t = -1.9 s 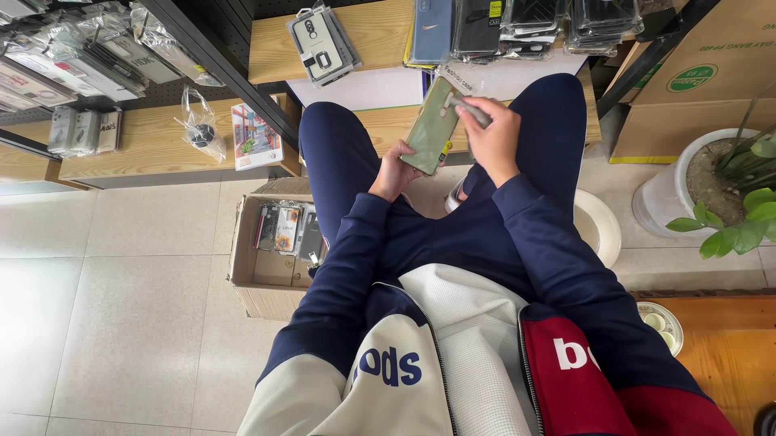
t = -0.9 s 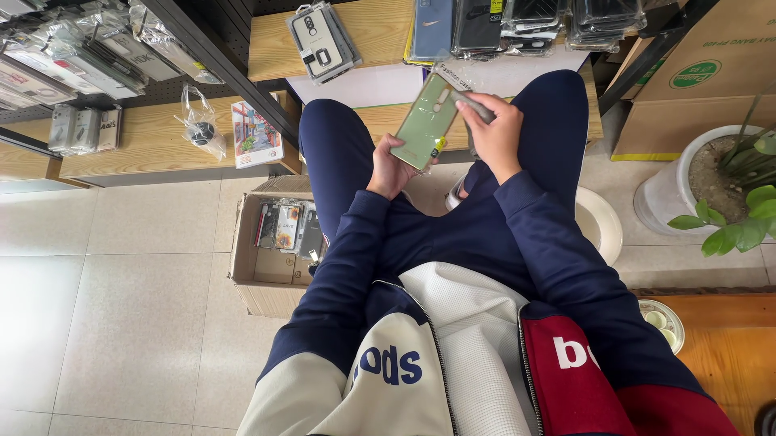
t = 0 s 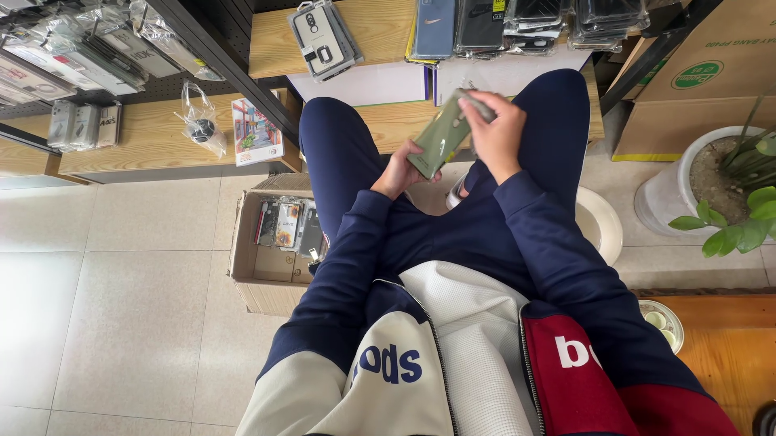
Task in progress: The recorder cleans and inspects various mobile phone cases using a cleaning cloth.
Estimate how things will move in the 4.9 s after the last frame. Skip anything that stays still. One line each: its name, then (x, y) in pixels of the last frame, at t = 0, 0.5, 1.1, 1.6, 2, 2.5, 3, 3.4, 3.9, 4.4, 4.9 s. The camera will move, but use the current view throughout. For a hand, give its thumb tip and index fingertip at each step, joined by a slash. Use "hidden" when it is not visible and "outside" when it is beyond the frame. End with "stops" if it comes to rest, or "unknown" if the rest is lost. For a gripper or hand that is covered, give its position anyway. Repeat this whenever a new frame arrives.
green phone case in clear plastic sleeve: (443, 132) (444, 131) (437, 135) (440, 135) (439, 127) (444, 132) (430, 119) (431, 119) (441, 136) (434, 127) (435, 121)
gray cleaning cloth: (480, 109) (476, 111) (461, 119) (472, 112) (477, 111) (485, 105) (479, 108) (470, 115) (472, 114) (448, 132) (463, 119)
left hand: (421, 144)/(443, 149) (431, 159)/(437, 131) (428, 154)/(435, 126) (426, 151)/(437, 135) (421, 148)/(430, 139) (421, 151)/(434, 140) (406, 142)/(424, 128) (414, 141)/(435, 135) (431, 155)/(439, 138) (405, 121)/(428, 126) (418, 129)/(419, 120)
right hand: (461, 103)/(465, 96) (460, 107)/(460, 101) (443, 116)/(444, 110) (451, 110)/(454, 103) (458, 108)/(461, 99) (469, 100)/(470, 95) (463, 103)/(465, 97) (452, 115)/(454, 106) (453, 112)/(455, 105) (431, 140)/(430, 131) (444, 120)/(445, 111)

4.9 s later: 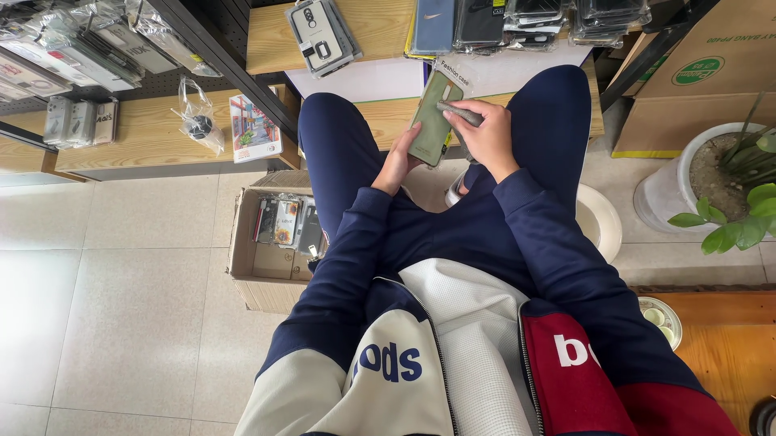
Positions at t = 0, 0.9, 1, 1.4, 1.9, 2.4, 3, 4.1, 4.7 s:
green phone case in clear plastic sleeve: (435, 117) (414, 111) (420, 112) (407, 108) (417, 110) (426, 115) (418, 113) (417, 109) (414, 107)
gray cleaning cloth: (464, 115) (452, 123) (465, 114) (445, 128) (449, 127) (440, 138) (433, 150) (456, 116) (455, 116)
left hand: (418, 126)/(420, 116) (390, 117)/(402, 116) (393, 119)/(405, 117) (382, 117)/(394, 115) (394, 115)/(410, 118) (396, 111)/(432, 125) (398, 114)/(418, 118) (390, 115)/(414, 119) (385, 115)/(408, 118)
right hand: (445, 116)/(446, 107) (434, 129)/(433, 116) (445, 113)/(447, 103) (423, 137)/(424, 123) (429, 134)/(428, 123) (423, 147)/(421, 136) (421, 163)/(417, 152) (437, 120)/(438, 108) (434, 119)/(436, 108)

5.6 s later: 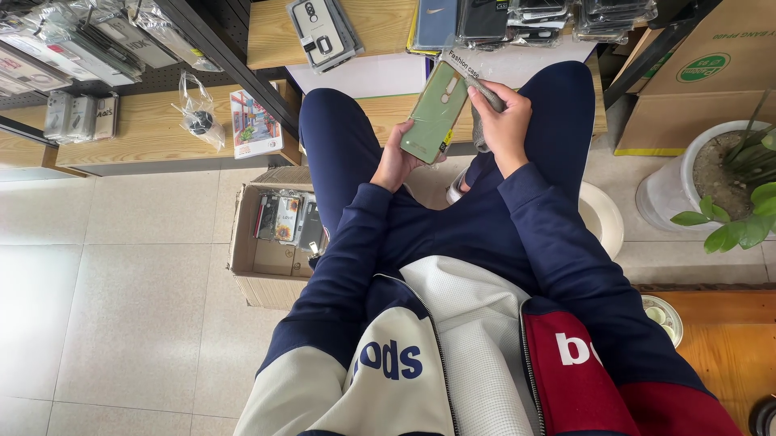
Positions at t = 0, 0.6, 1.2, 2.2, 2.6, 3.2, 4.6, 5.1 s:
green phone case in clear plastic sleeve: (434, 111) (437, 117) (443, 127) (443, 123) (432, 112) (428, 110) (421, 121) (437, 127)
gray cleaning cloth: (487, 96) (488, 94) (482, 97) (477, 104) (481, 101) (483, 95) (460, 113) (479, 100)
left hand: (411, 117)/(428, 119) (413, 129)/(430, 114) (433, 138)/(441, 119) (422, 132)/(428, 124) (405, 122)/(415, 115) (400, 116)/(418, 113) (432, 132)/(388, 91) (435, 136)/(433, 134)
right hand: (467, 90)/(473, 81) (472, 90)/(476, 81) (464, 92)/(466, 85) (455, 102)/(457, 95) (458, 99)/(460, 92) (464, 91)/(467, 84) (442, 116)/(443, 106) (462, 99)/(463, 90)

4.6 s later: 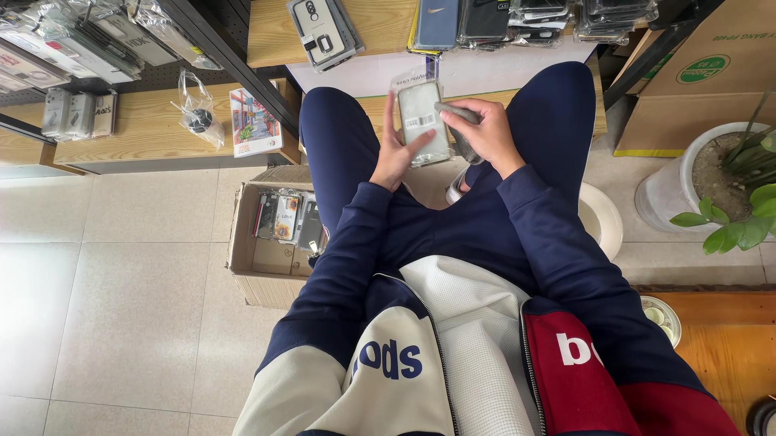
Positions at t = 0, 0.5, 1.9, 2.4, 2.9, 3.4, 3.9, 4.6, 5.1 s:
green phone case in clear plastic sleeve: (422, 121) (438, 127) (414, 113) (445, 134) (436, 131) (434, 128) (439, 136) (427, 123) (422, 119)
gray cleaning cloth: (461, 114) (480, 101) (451, 125) (476, 104) (442, 135) (434, 146) (455, 123) (439, 141) (441, 138)
left hand: (433, 133)/(389, 91) (436, 136)/(434, 134) (382, 105)/(408, 103) (414, 119)/(453, 135) (400, 115)/(440, 132) (394, 117)/(428, 128) (397, 113)/(437, 129) (387, 113)/(429, 120) (383, 112)/(422, 118)
right hand: (444, 117)/(445, 107) (463, 99)/(465, 91) (434, 134)/(429, 124) (456, 100)/(458, 91) (427, 142)/(423, 131) (422, 158)/(417, 147) (436, 129)/(436, 117) (426, 152)/(423, 140) (427, 148)/(423, 138)

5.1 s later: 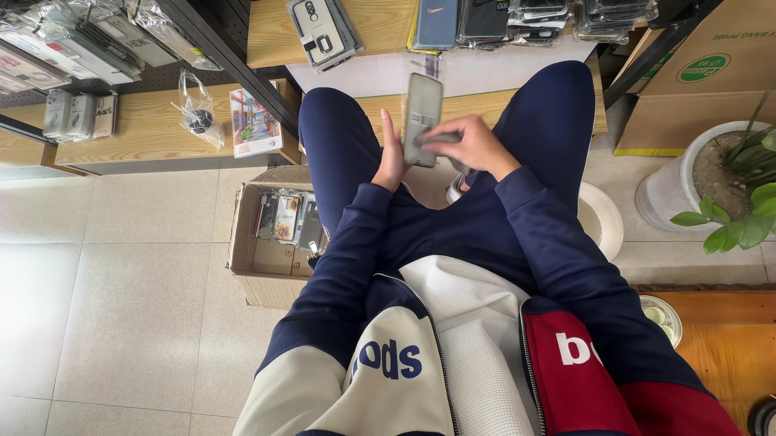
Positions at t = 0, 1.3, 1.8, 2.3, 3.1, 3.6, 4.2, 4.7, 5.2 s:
green phone case in clear plastic sleeve: (422, 119) (413, 114) (407, 113) (419, 115) (394, 108) (425, 115) (444, 131) (434, 133) (426, 125)
gray cleaning cloth: (441, 138) (444, 134) (445, 130) (461, 113) (447, 129) (481, 98) (481, 99) (458, 117) (441, 136)
left hand: (383, 111)/(422, 117) (396, 113)/(402, 114) (385, 109)/(401, 112) (392, 109)/(414, 115) (369, 108)/(393, 110) (399, 103)/(426, 111) (432, 120)/(451, 140) (425, 120)/(439, 137) (410, 122)/(429, 137)
right hand: (427, 147)/(423, 138) (426, 144)/(425, 132) (429, 141)/(427, 129) (441, 114)/(445, 104) (432, 137)/(431, 125) (462, 94)/(467, 86) (465, 97)/(466, 88) (441, 120)/(441, 109) (427, 144)/(421, 133)

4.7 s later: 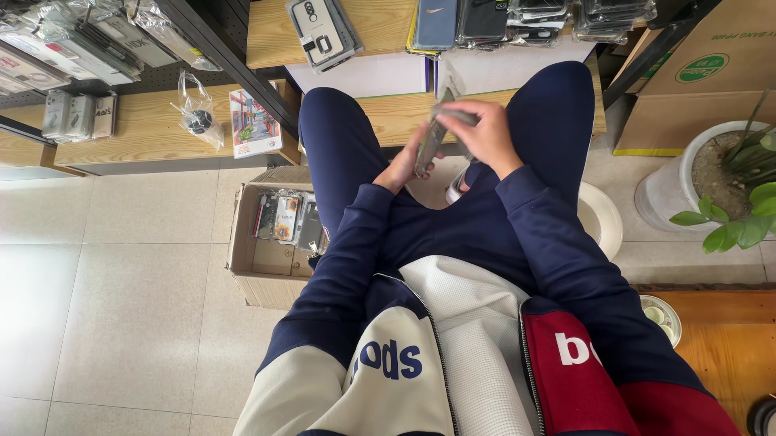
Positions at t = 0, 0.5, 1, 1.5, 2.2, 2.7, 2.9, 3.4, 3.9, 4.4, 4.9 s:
green phone case in clear plastic sleeve: (434, 133) (426, 125) (437, 132) (446, 133) (410, 112) (422, 116) (418, 114) (431, 128) (425, 112) (426, 112) (442, 129)
gray cleaning cloth: (458, 116) (441, 136) (464, 112) (481, 100) (441, 134) (465, 112) (456, 118) (456, 115) (458, 121) (449, 126) (451, 123)
left hand: (425, 119)/(439, 136) (410, 122)/(429, 137) (409, 115)/(437, 131) (436, 126)/(451, 142) (393, 102)/(401, 106) (398, 106)/(422, 112) (396, 105)/(428, 112) (417, 116)/(434, 128) (425, 122)/(409, 106) (427, 130)/(414, 104) (438, 150)/(434, 122)
right hand: (441, 120)/(441, 109) (427, 144)/(421, 133) (444, 113)/(447, 103) (463, 99)/(464, 90) (424, 145)/(423, 133) (444, 111)/(446, 102) (438, 123)/(438, 112) (438, 119)/(438, 108) (441, 125)/(441, 114) (434, 131)/(434, 120) (436, 127)/(433, 118)

